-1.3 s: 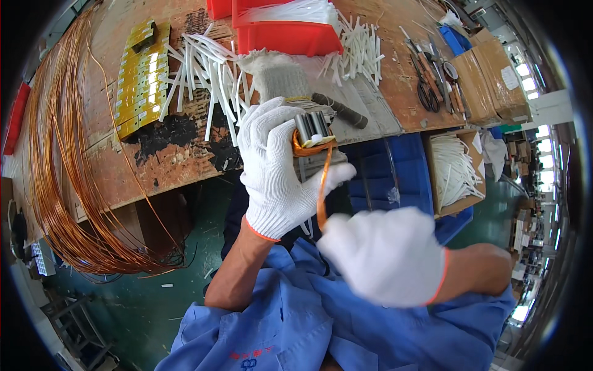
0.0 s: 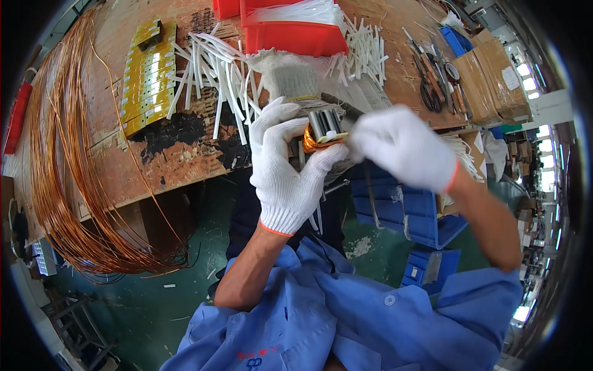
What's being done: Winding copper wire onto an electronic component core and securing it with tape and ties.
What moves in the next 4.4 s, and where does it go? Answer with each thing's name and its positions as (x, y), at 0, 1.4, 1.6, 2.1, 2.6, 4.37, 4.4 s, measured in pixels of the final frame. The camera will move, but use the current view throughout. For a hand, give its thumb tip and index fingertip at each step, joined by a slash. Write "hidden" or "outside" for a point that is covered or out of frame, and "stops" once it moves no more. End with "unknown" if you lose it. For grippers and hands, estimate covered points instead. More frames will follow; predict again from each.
length of copper wire: (322, 145) (314, 176) (316, 175) (319, 173) (319, 144) (318, 151) (304, 142)
left hand: (337, 152)/(306, 125) (331, 150)/(305, 124) (332, 177)/(312, 152) (341, 165)/(299, 124) (330, 151)/(293, 127) (324, 160)/(287, 129) (324, 161)/(285, 131)
right hand: (356, 150)/(360, 157) (306, 251)/(308, 235) (250, 170)/(241, 162) (328, 227)/(328, 215) (351, 149)/(361, 161) (307, 212)/(305, 192) (293, 207)/(288, 184)

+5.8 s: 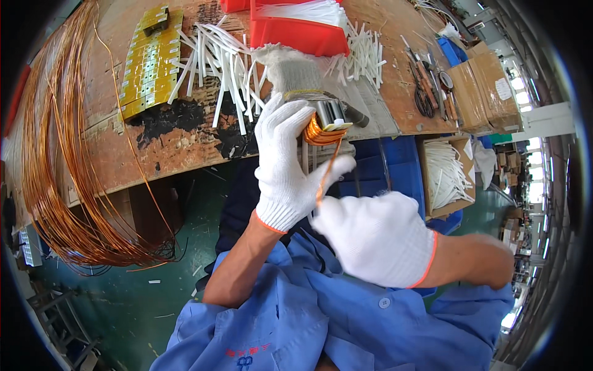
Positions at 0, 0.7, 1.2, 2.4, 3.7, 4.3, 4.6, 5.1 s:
length of copper wire: (329, 169) (329, 164) (321, 138) (360, 218) (399, 236) (392, 239) stops
white insulating sleeve: hidden hidden hidden hidden (407, 223) (394, 246) hidden hidden
left hand: (339, 158)/(312, 112) (343, 153)/(314, 105) (342, 148)/(310, 108) (338, 201)/(371, 180) (379, 227)/(390, 224) (382, 230)/(392, 228) stops
right hand: (336, 227)/(340, 215) (335, 214)/(338, 203) (360, 122)/(370, 133) (351, 234)/(348, 228) (412, 226)/(411, 220) (385, 251)/(397, 239) stops

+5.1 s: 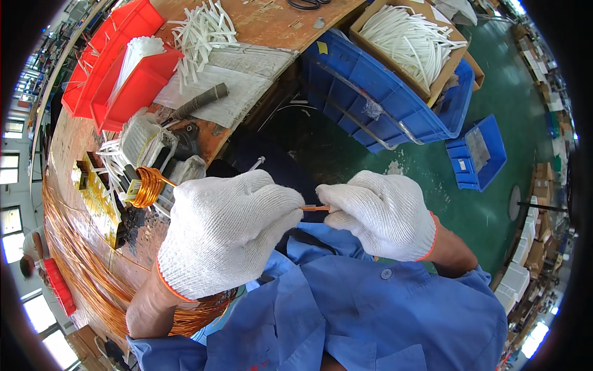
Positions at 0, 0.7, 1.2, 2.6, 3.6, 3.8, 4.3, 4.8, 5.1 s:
length of copper wire: (314, 209) (309, 203) (267, 193) hidden hidden hidden hidden hidden hidden
white insulating sleeve: hidden hidden (308, 195) (218, 182) (224, 194) (218, 202) (176, 192) (170, 183) (169, 186)
left hand: (281, 217)/(291, 202) (286, 214)/(292, 202) (209, 200)/(225, 177) (164, 182)/(165, 168) (158, 182)/(163, 131) (194, 236)/(187, 207) (165, 201)/(185, 197) (157, 207)/(144, 196) (161, 205)/(130, 167)
right hand: (325, 225)/(322, 196) (305, 216)/(315, 193) (300, 207)/(308, 194) (269, 193)/(269, 201) (300, 224)/(295, 231) (296, 257)/(296, 261) (284, 284)/(286, 282) (238, 247)/(237, 220) (261, 241)/(256, 217)

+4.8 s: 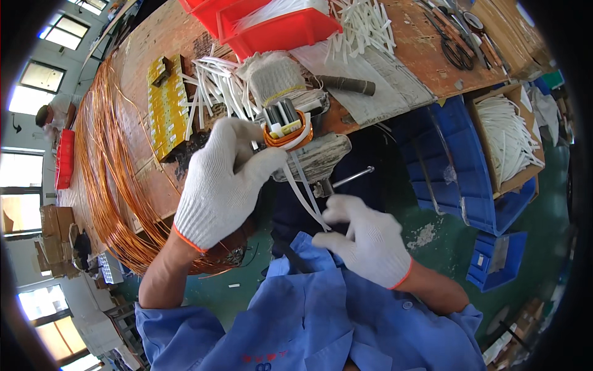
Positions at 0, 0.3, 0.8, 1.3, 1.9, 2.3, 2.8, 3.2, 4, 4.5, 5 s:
metal core with copper winding: (284, 123) (284, 123) (284, 123) (284, 123) (284, 123) (284, 123) (284, 123) (284, 123) (284, 123) (304, 121) (284, 122)
white insulating sleeve: (296, 141) (294, 143) (280, 150) (284, 151) (280, 152) (277, 153) (281, 152) (273, 152) (279, 146) hidden hidden
white-sleeved wire lead: (302, 198) (302, 198) (357, 161) (354, 139) (354, 139) (354, 139) (354, 139) (354, 139) (354, 139) (354, 139) (369, 128)
translucent cable tie: (307, 187) (307, 187) (307, 187) (302, 184) (304, 154) (288, 133) (308, 158) (306, 155) (302, 149) (337, 203) hidden
metal vise handle: (352, 177) (352, 177) (352, 177) hidden hidden hidden hidden hidden hidden (346, 173) (320, 175)
left hand: (269, 155)/(255, 135) (273, 155)/(261, 97) (272, 159)/(265, 93) (282, 158)/(271, 96) (288, 160)/(275, 94) (288, 161)/(274, 96) (288, 159)/(276, 93) (289, 159)/(274, 94) (286, 159)/(278, 97) (323, 140)/(295, 91) (315, 129)/(277, 103)
right hand: (322, 235)/(332, 211) (345, 241)/(351, 217) (422, 170)/(415, 180) (319, 213)/(294, 205) (305, 183)/(307, 183) (290, 145)/(302, 133) (311, 206)/(306, 198) (293, 123)/(284, 132) (299, 170)/(290, 180) (351, 172)/(349, 168) (253, 301)/(245, 247)

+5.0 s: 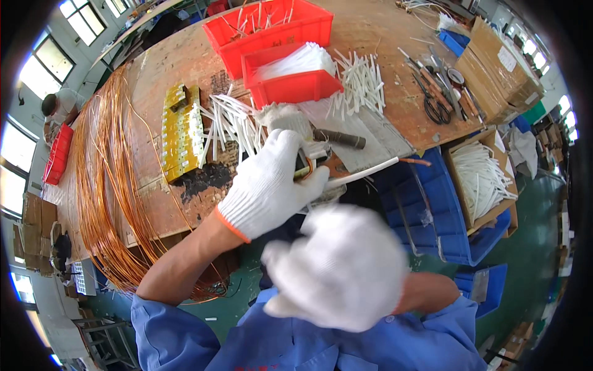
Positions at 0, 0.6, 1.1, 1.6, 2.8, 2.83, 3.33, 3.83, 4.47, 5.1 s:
metal core with copper winding: (302, 164) (231, 51) (310, 16) hidden hidden hidden hidden hidden hidden hidden
metal vise handle: (319, 211) (280, 206) hidden hidden (281, 236) (289, 235) (285, 234) (285, 234) (323, 220) (323, 220)
metal core with yellow tape: (177, 97) (177, 97) (177, 97) hidden (297, 158) (298, 159) (301, 169) (303, 166) stops
length of copper wire: hidden hidden hidden hidden hidden hidden hidden hidden (166, 192) (209, 257)
left hand: (322, 172)/(295, 149) (208, 84)/(204, 73) (173, 131)/(166, 114) (175, 106)/(178, 88) (301, 169)/(284, 140) (302, 170)/(285, 140) (302, 178)/(285, 144) (302, 176)/(289, 145) (230, 168)/(203, 148) (146, 192)/(162, 186)
right hand: (273, 297)/(278, 248) (260, 76)/(264, 76) (317, 11)/(320, 12) (291, 43)/(289, 35) (303, 239)/(317, 209) (310, 235)/(324, 205) (289, 260)/(298, 221) (302, 255)/(306, 218) (264, 263)/(270, 240) (222, 289)/(213, 279)

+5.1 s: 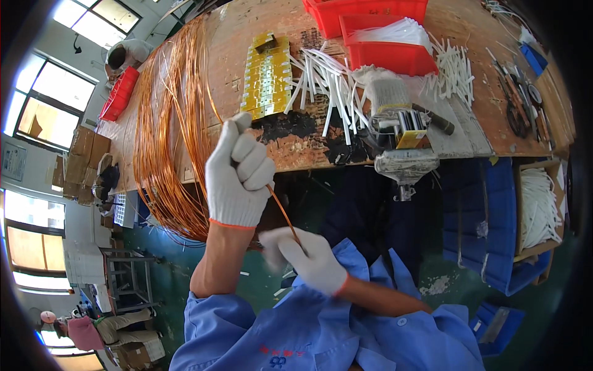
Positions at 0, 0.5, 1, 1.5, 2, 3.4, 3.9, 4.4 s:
length of copper wire: (279, 204) (290, 195) (314, 213) (333, 197) (360, 205) (396, 219) (402, 218) (404, 227)
white insulating sleeve: hidden hidden hidden hidden hidden (345, 192) (353, 190) (376, 235)
left hand: (223, 123)/(244, 118) (208, 103)/(218, 100) (263, 147)/(276, 145) (341, 194)/(361, 197) (301, 116)/(322, 127) (362, 198)/(350, 218) (367, 201)/(365, 206) (370, 245)/(389, 219)
right hand: (280, 244)/(272, 231) (471, 326)/(474, 324) (371, 272)/(366, 265) (365, 262)/(376, 234) (382, 241)/(377, 233) (415, 241)/(412, 227) (397, 233)/(400, 218) (401, 239)/(397, 233)

